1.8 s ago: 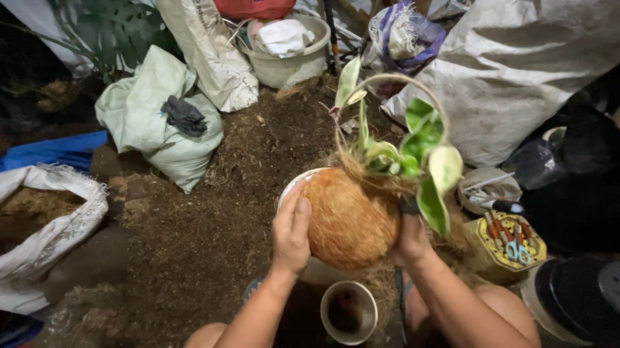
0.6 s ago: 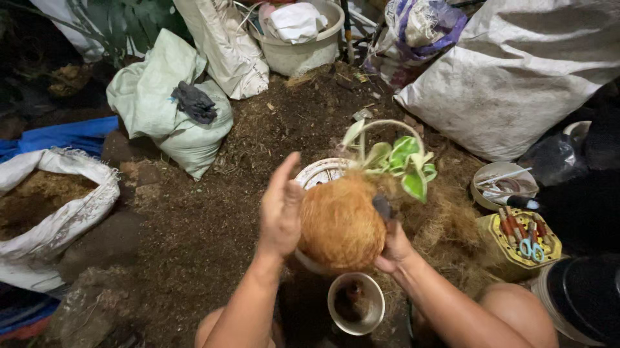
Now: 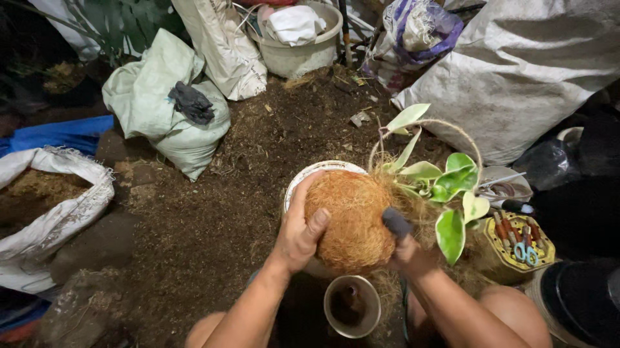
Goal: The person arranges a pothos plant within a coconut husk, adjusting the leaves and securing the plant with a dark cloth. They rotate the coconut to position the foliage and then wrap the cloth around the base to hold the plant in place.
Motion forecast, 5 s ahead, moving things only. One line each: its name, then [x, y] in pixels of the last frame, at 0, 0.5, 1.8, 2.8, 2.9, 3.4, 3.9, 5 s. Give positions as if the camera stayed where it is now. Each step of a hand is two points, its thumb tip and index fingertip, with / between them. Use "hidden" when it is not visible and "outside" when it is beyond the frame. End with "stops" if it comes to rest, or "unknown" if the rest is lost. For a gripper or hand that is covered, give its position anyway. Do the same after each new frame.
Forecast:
coconut fiber ball with variegated plant and twine hoop: [353, 218] [362, 234] [351, 210] [343, 221] [345, 222] [348, 239] [351, 200] [355, 200]
left hand: [325, 217]/[322, 173] [327, 221]/[325, 179] [317, 188]/[318, 168] [305, 184]/[323, 179] [295, 186]/[322, 180] [325, 202]/[331, 192] [283, 181]/[314, 174] [296, 184]/[323, 166]
right hand: [392, 216]/[359, 204] [381, 206]/[361, 198] [393, 196]/[380, 179] [378, 205]/[370, 179] [401, 197]/[380, 182] [399, 189]/[365, 187] [403, 175]/[366, 182] [409, 176]/[388, 163]

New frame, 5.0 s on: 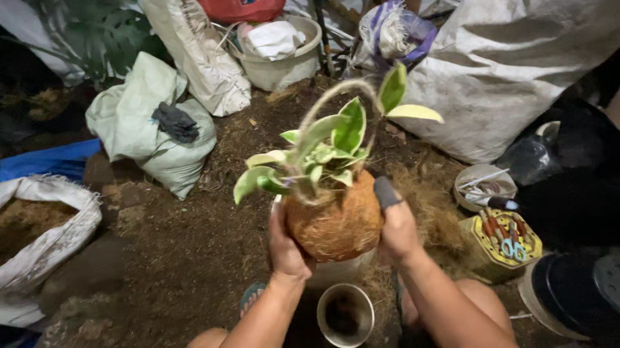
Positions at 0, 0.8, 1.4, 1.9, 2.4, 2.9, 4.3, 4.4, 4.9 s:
coconut fiber ball with variegated plant and twine hoop: [332, 211] [333, 206] [337, 218] [330, 215] [335, 226] [341, 235] [338, 232] [341, 235] [336, 227]
left hand: [272, 200]/[300, 180] [307, 217]/[299, 197] [307, 205]/[296, 184] [265, 207]/[286, 191] [282, 199]/[309, 187] [285, 195]/[316, 194] [282, 211]/[312, 200] [283, 209]/[313, 199] [283, 210]/[306, 195]
right hand: [382, 183]/[362, 172] [377, 187]/[362, 188] [380, 184]/[361, 176] [372, 185]/[356, 181] [377, 175]/[354, 180] [377, 178]/[350, 179] [369, 229]/[359, 186] [364, 237]/[352, 193] [354, 232]/[345, 208]

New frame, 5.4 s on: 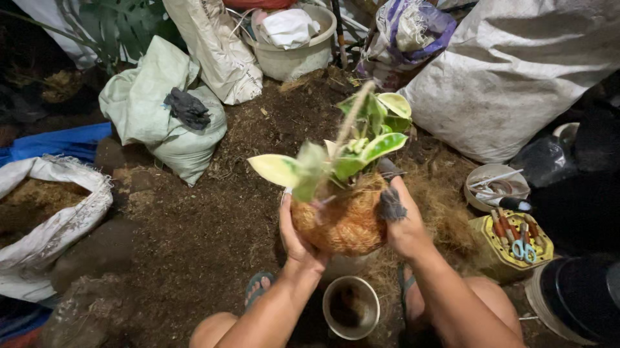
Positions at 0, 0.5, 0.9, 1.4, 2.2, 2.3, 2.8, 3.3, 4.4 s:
coconut fiber ball with variegated plant and twine hoop: [341, 209] [349, 207] [351, 209] [342, 203] [343, 197] [343, 205] [341, 202] [353, 200] [342, 200]
left hand: [286, 200]/[309, 191] [289, 199]/[324, 185] [292, 193]/[332, 189] [301, 199]/[330, 190] [281, 192]/[323, 178] [275, 189]/[326, 177] [286, 196]/[321, 180] [275, 193]/[317, 171] [280, 198]/[311, 181]
right hand: [386, 201]/[382, 167] [400, 193]/[385, 173] [388, 194]/[373, 182] [376, 204]/[385, 156] [393, 192]/[380, 162] [401, 202]/[378, 173] [386, 205]/[382, 170] [413, 184]/[378, 173] [402, 192]/[377, 172]

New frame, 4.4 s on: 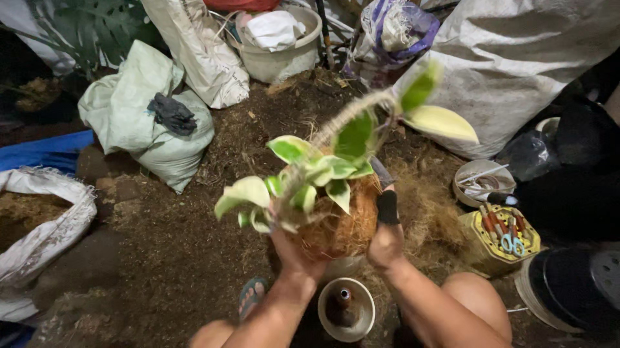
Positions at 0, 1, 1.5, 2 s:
coconut fiber ball with variegated plant and twine hoop: [331, 207] [335, 213] [330, 208] [342, 214]
left hand: [269, 207]/[300, 188] [282, 203]/[316, 187] [280, 207]/[316, 190] [282, 191]/[330, 185]
right hand: [390, 197]/[365, 178] [399, 181]/[368, 163] [391, 193]/[366, 173] [397, 181]/[370, 181]

